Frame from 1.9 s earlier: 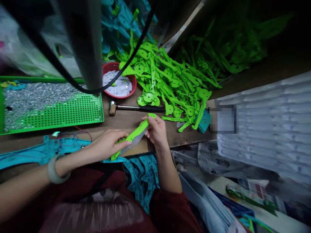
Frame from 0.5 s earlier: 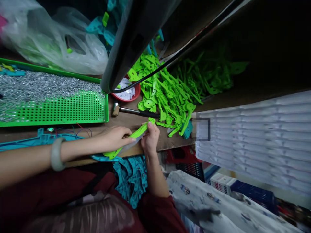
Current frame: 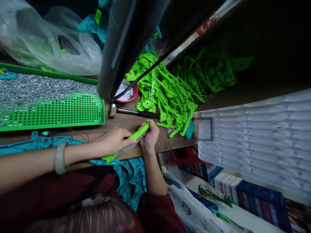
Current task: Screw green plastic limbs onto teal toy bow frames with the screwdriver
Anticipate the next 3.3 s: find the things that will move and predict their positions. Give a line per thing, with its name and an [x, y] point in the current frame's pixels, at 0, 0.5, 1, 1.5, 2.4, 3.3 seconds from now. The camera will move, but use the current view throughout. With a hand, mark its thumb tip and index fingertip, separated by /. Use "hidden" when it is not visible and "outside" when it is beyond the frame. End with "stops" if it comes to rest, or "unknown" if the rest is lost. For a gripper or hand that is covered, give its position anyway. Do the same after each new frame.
green limb with clear blade: [135, 137] [133, 136] [119, 141] [115, 140] [115, 141] [122, 141]
teal bow frame with wires: [39, 142] [39, 142] [39, 142] [44, 154] [47, 155] [24, 163]
gray electric screwdriver: [119, 45] [119, 45] [131, 32] [130, 71] [124, 71] [178, 121]
left hand: [136, 140]/[131, 144] [133, 142]/[130, 139] [78, 114]/[86, 108] [103, 164]/[110, 150] [107, 172]/[116, 157] [104, 170]/[115, 154]
right hand: [152, 119]/[144, 125] [141, 130]/[139, 130] [94, 68]/[105, 46] [90, 70]/[102, 62] [84, 74]/[95, 69] [152, 115]/[159, 110]

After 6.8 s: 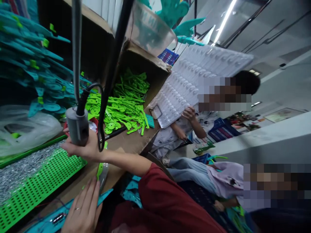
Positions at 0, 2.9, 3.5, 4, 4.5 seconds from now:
green limb with clear blade: [100, 172] [101, 163] [86, 178] [80, 180] [78, 177]
teal bow frame with wires: [51, 220] outside outside outside outside
gray electric screwdriver: [78, 126] [80, 122] [71, 91] [91, 125] [100, 128]
left hand: [99, 199]/[99, 182] [102, 198]/[102, 181] [98, 201]/[98, 184] [92, 205]/[97, 186] [86, 208]/[93, 189]

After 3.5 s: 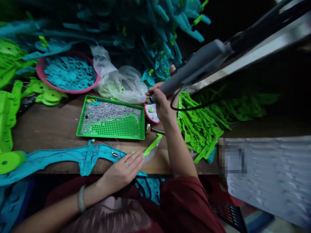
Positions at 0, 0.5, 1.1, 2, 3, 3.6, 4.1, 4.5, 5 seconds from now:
green limb with clear blade: [148, 150] [144, 150] [144, 148] [146, 150] [157, 152] stops
teal bow frame with wires: [88, 157] [88, 158] [87, 156] [88, 156] [90, 161] [93, 166] [98, 162] stops
gray electric screwdriver: [190, 71] [178, 113] [202, 125] [178, 177] [177, 79] stops
left hand: [137, 170]/[144, 160] [134, 168]/[142, 159] [130, 166]/[139, 159] [133, 168]/[139, 160] [90, 143]/[90, 149] [90, 168]/[98, 163] [101, 157]/[103, 151] [97, 158]/[101, 153] [97, 154]/[100, 151]
right hand: [155, 91]/[156, 86] [150, 111]/[153, 106] [170, 121]/[176, 115] [144, 178]/[145, 163] [150, 165]/[156, 158] [115, 153]/[113, 149] [127, 156]/[123, 149] [114, 152]/[107, 151] [106, 153]/[104, 155]

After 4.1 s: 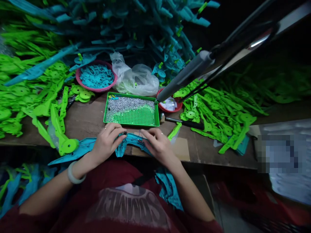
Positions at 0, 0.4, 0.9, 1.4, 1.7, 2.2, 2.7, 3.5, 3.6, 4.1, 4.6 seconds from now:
left hand: [125, 135]/[126, 131] [121, 136]/[124, 133] [122, 134]/[123, 132] [126, 129]/[126, 128] [128, 142]/[124, 131] [118, 140]/[118, 138] [126, 141]/[125, 132] [126, 140]/[128, 139] [124, 141]/[127, 141] [123, 149]/[129, 142] [127, 152]/[126, 144]
right hand: [146, 138]/[142, 132] [134, 134]/[128, 133] [127, 135]/[126, 137] [127, 128]/[125, 128] [128, 133]/[127, 133] [127, 131]/[123, 130] [132, 134]/[130, 136] [135, 130]/[129, 133] [134, 130]/[129, 133] [135, 133]/[128, 134] [132, 133]/[130, 135]

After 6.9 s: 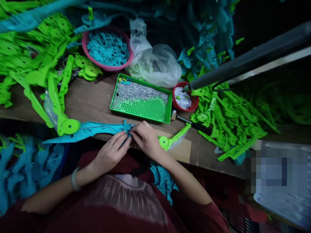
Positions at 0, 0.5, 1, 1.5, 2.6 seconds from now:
right hand: [131, 132]/[131, 136] [132, 139]/[128, 136] [132, 139]/[127, 134] [143, 139]/[138, 135] [133, 137]/[131, 130]

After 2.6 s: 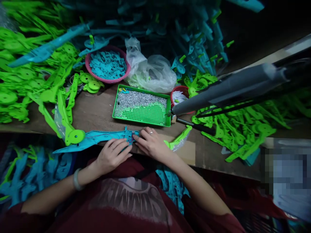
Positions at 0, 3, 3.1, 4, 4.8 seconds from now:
teal bow frame with wires: [127, 136] hidden hidden [131, 145] [127, 147]

